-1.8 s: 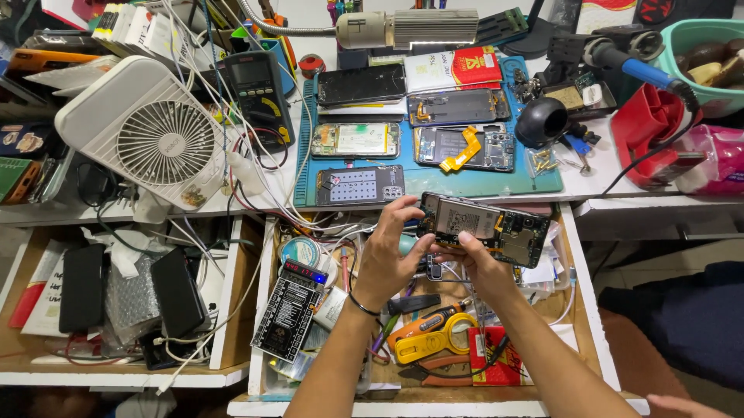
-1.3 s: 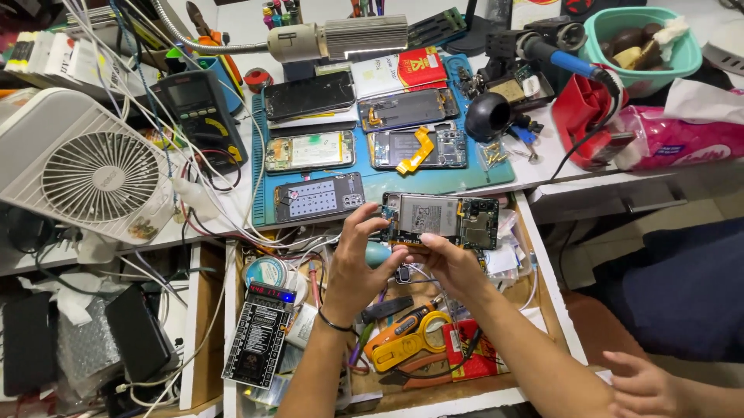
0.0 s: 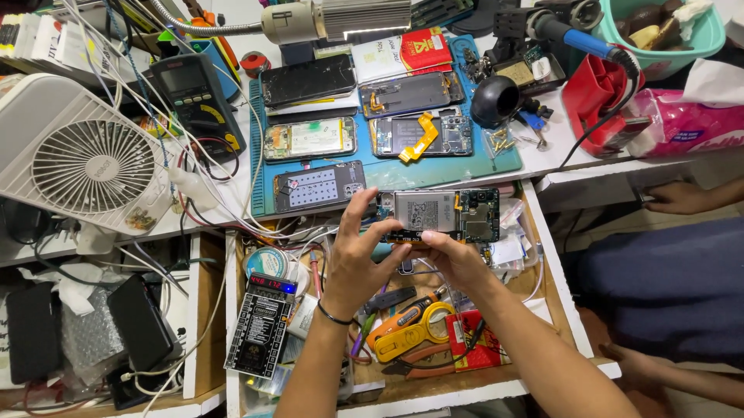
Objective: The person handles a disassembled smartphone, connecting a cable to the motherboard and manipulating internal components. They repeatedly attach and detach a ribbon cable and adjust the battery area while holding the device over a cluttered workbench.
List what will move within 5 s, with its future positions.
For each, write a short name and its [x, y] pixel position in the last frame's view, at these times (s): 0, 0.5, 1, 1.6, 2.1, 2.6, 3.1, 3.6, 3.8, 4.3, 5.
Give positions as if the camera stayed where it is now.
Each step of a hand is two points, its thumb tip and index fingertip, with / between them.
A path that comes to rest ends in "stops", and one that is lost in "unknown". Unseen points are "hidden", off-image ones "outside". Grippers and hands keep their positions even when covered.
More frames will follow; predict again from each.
opened smartphone with exposed grey battery: [438, 215] [433, 216] [429, 221] [428, 220] [426, 222] [424, 224] [411, 235] [416, 234] [416, 233] [415, 238] [412, 247]
straight orange ribbon cable: [414, 236] [418, 235] [422, 238] [421, 221] [397, 204] [370, 192] [349, 181] [372, 185] [374, 185] [371, 181] [383, 198]
left hand: [408, 244]/[402, 228] [407, 243]/[401, 230] [402, 235]/[398, 233] [394, 231]/[393, 230] [373, 223]/[373, 220] [345, 220]/[352, 216] [340, 214]/[357, 204] [357, 216]/[375, 209] [358, 217]/[375, 211] [355, 215]/[370, 207] [379, 227]/[380, 211]
right hand: [426, 236]/[405, 239] [455, 216]/[410, 215] [470, 217]/[408, 217] [493, 211]/[401, 215] [500, 208]/[404, 228] [496, 205]/[403, 235] [482, 209]/[385, 231] [485, 215]/[394, 214] [485, 216]/[394, 214] [489, 225]/[391, 217] [483, 215]/[385, 248]

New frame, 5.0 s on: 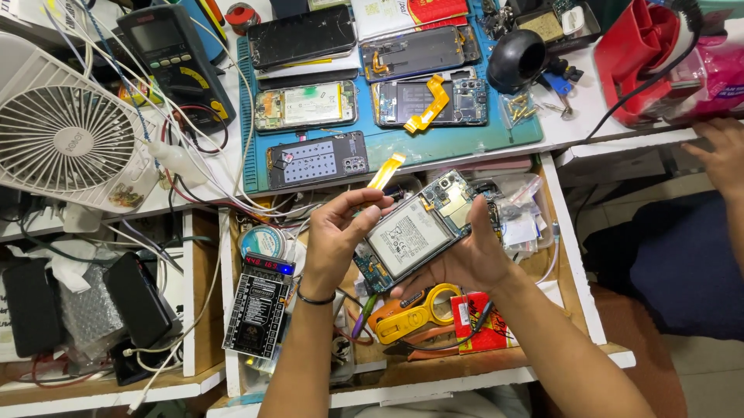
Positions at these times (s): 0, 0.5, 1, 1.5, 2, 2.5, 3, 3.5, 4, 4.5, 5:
opened smartphone with exposed grey battery: [415, 231] [424, 224] [422, 208] [424, 211] [425, 212] [425, 212] [424, 210] [418, 203] [420, 197] [438, 185] [441, 187]
straight orange ribbon cable: [384, 176] [376, 169] [364, 163] [373, 167] [375, 168] [374, 165] [370, 164] [358, 163] [357, 164] [335, 156] [340, 158]
left hand: [378, 209]/[380, 191] [396, 224]/[379, 186] [386, 219]/[362, 185] [388, 220]/[367, 188] [389, 221]/[370, 189] [392, 221]/[371, 189] [392, 220]/[370, 187] [388, 216]/[363, 183] [375, 202]/[366, 177] [340, 195]/[345, 182] [342, 195]/[346, 183]
right hand: [496, 197]/[386, 232] [496, 186]/[408, 210] [455, 219]/[431, 205] [444, 214]/[431, 215] [440, 211]/[432, 215] [440, 212]/[433, 216] [438, 209]/[432, 211] [446, 215]/[422, 199] [451, 211]/[432, 193] [464, 199]/[451, 177] [452, 192]/[452, 173]

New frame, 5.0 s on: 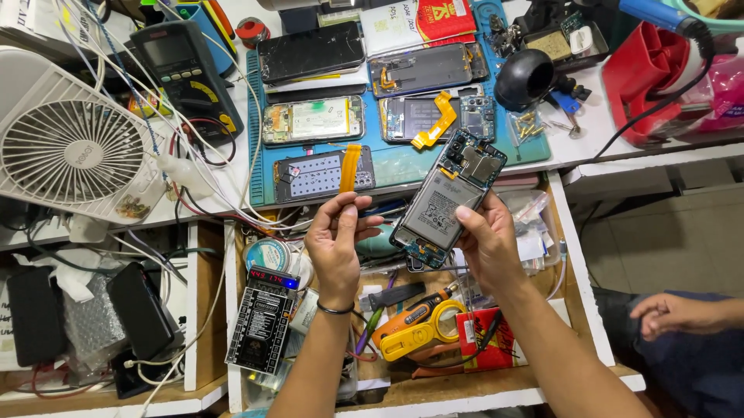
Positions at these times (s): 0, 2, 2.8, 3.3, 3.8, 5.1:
opened smartphone with exposed grey battery: [449, 201] [446, 205] [433, 208] stops
straight orange ribbon cable: [349, 171] [351, 172] [338, 184] [317, 187] [326, 184] [338, 177]
left hand: [350, 208]/[354, 196] [350, 208]/[354, 197] [349, 205]/[347, 201] [330, 203]/[333, 202] [325, 208]/[350, 202] [337, 206]/[348, 190]
right hand: [461, 206]/[460, 188] [458, 208]/[457, 192] [452, 224]/[443, 204] [455, 222]/[440, 206] [479, 216]/[445, 194] [484, 209]/[448, 195]

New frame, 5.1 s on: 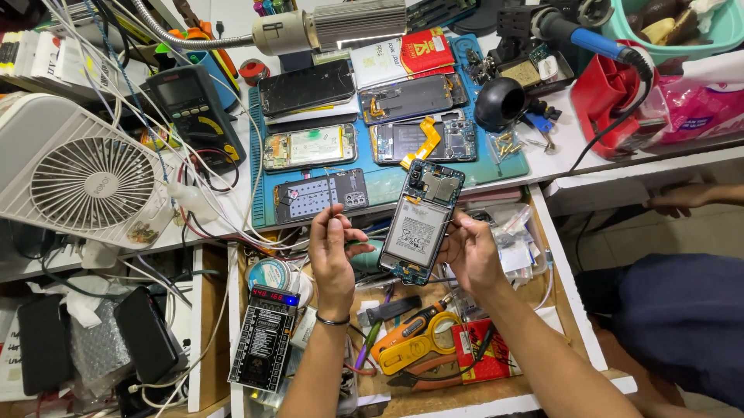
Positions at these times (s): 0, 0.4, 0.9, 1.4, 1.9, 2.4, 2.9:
straight orange ribbon cable: [332, 195] [341, 195] [348, 196] [351, 196] [350, 198] [364, 206] [353, 198]
left hand: [332, 221]/[342, 207] [346, 221]/[351, 209] [357, 224]/[357, 213] [357, 224]/[358, 212] [357, 224]/[358, 213] [366, 229]/[362, 215] [346, 224]/[368, 217]
right hand: [469, 220]/[435, 209] [457, 221]/[433, 213] [443, 220]/[430, 214] [446, 218]/[431, 217] [484, 209]/[431, 213] [490, 206]/[436, 213] [492, 204]/[435, 207]

